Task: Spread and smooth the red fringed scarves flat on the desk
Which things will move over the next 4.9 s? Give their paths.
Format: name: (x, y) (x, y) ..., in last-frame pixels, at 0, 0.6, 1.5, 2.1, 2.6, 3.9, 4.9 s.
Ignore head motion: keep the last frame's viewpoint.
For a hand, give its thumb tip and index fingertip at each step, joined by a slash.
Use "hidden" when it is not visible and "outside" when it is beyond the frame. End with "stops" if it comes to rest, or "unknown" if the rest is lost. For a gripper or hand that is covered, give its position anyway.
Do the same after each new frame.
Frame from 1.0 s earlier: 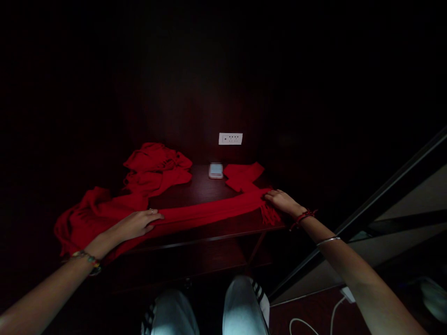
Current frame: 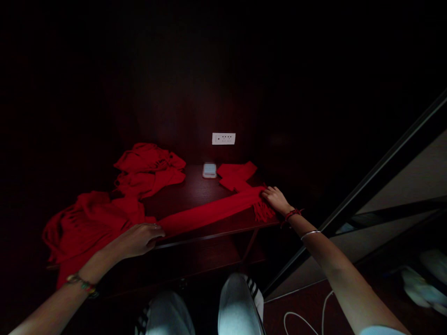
long red fringed scarf: (173, 224) (169, 223) (162, 218) (162, 216) (160, 216) (161, 216) (168, 218)
left hand: (154, 237)/(164, 237) (199, 212)/(196, 204) (194, 217)/(199, 207) (194, 215)/(197, 204) (193, 216)/(195, 204) (196, 215)/(200, 205) (217, 209)/(212, 199)
right hand: (265, 196)/(263, 197) (223, 200)/(219, 193) (211, 210)/(207, 201) (210, 212)/(207, 203) (213, 212)/(211, 202) (248, 201)/(243, 199) (225, 203)/(224, 194)

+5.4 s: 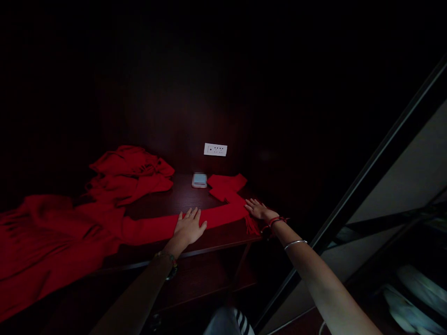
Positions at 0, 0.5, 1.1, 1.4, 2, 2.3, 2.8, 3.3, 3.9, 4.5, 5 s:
long red fringed scarf: (150, 230) (148, 231) (150, 230) (141, 231) (138, 227) (139, 227) (157, 232) (159, 228) (162, 229) (134, 229) (141, 227)
left hand: (206, 222)/(201, 212) (206, 222)/(200, 212) (203, 219)/(199, 210) (182, 225)/(178, 214) (179, 225)/(175, 213) (185, 233)/(189, 222) (160, 223)/(169, 223) (144, 228)/(170, 227) (154, 237)/(174, 228) (168, 233)/(175, 221) (196, 218)/(198, 209)

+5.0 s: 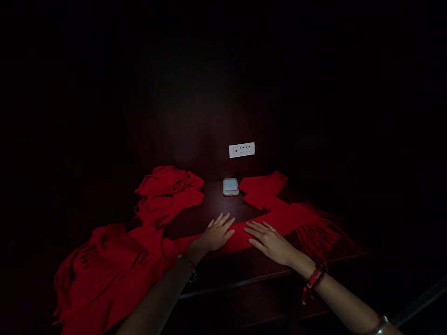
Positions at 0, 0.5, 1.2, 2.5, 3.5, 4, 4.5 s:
long red fringed scarf: (182, 247) (188, 245) (180, 249) (176, 247) (170, 243) (185, 240) (203, 238)
left hand: (234, 232)/(235, 220) (235, 232)/(238, 220) (232, 230)/(234, 220) (239, 225)/(242, 222) (243, 208)/(246, 204) (278, 184)/(282, 181) unknown
right hand: (249, 242)/(243, 229) (253, 238)/(246, 224) (259, 237)/(252, 226) (259, 244)/(250, 245) (263, 228)/(256, 224) (305, 202)/(300, 198) (321, 212)/(316, 209)

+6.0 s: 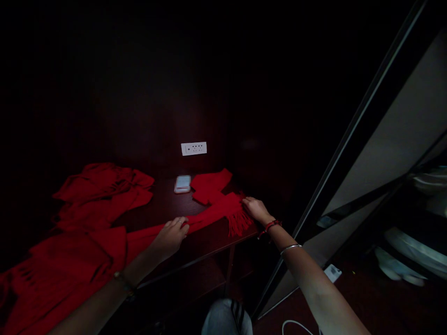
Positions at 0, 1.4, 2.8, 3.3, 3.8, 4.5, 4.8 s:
long red fringed scarf: (138, 243) (152, 236) (142, 237) (109, 249) (119, 259) (118, 267) (116, 266)
left hand: (185, 232)/(187, 231) (141, 242)/(156, 236) (203, 220)/(202, 210) (151, 232)/(147, 219) unknown
right hand: (245, 204)/(243, 205) (245, 207)/(243, 207) (220, 208)/(220, 199) (193, 220)/(192, 206) (169, 237)/(165, 228) (172, 230)/(167, 226) (171, 229)/(166, 227)

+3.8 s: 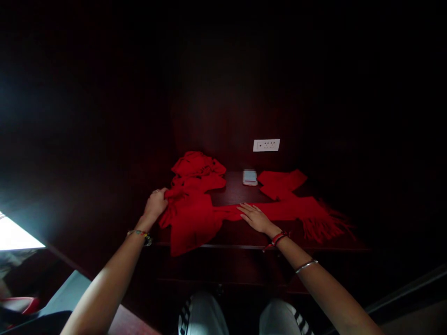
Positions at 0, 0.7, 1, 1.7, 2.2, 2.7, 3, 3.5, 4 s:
long red fringed scarf: (206, 220) (207, 225) (206, 223) (197, 215) (198, 217) (212, 225) (210, 212) (212, 216) (212, 218)
right hand: (242, 216)/(237, 208) (245, 211)/(240, 207) (245, 210)/(239, 207) (247, 208)/(242, 206) (245, 218)/(240, 215) (251, 218)/(245, 214) (259, 212)/(252, 207) (262, 221)/(254, 216) (263, 221)/(252, 216)

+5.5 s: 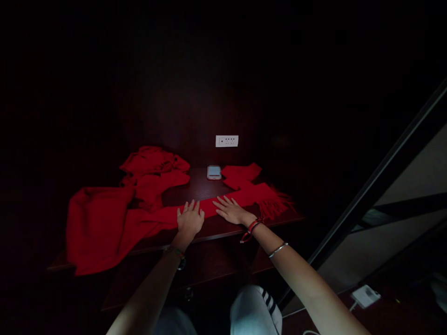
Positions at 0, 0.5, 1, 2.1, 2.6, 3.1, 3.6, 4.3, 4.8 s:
left hand: (201, 211)/(199, 203) (201, 212)/(198, 203) (192, 214)/(188, 204) (131, 222)/(139, 215) (103, 226)/(119, 222) (167, 226)/(170, 216) (130, 226)/(141, 224) (127, 237)/(138, 235) (146, 230)/(151, 231)

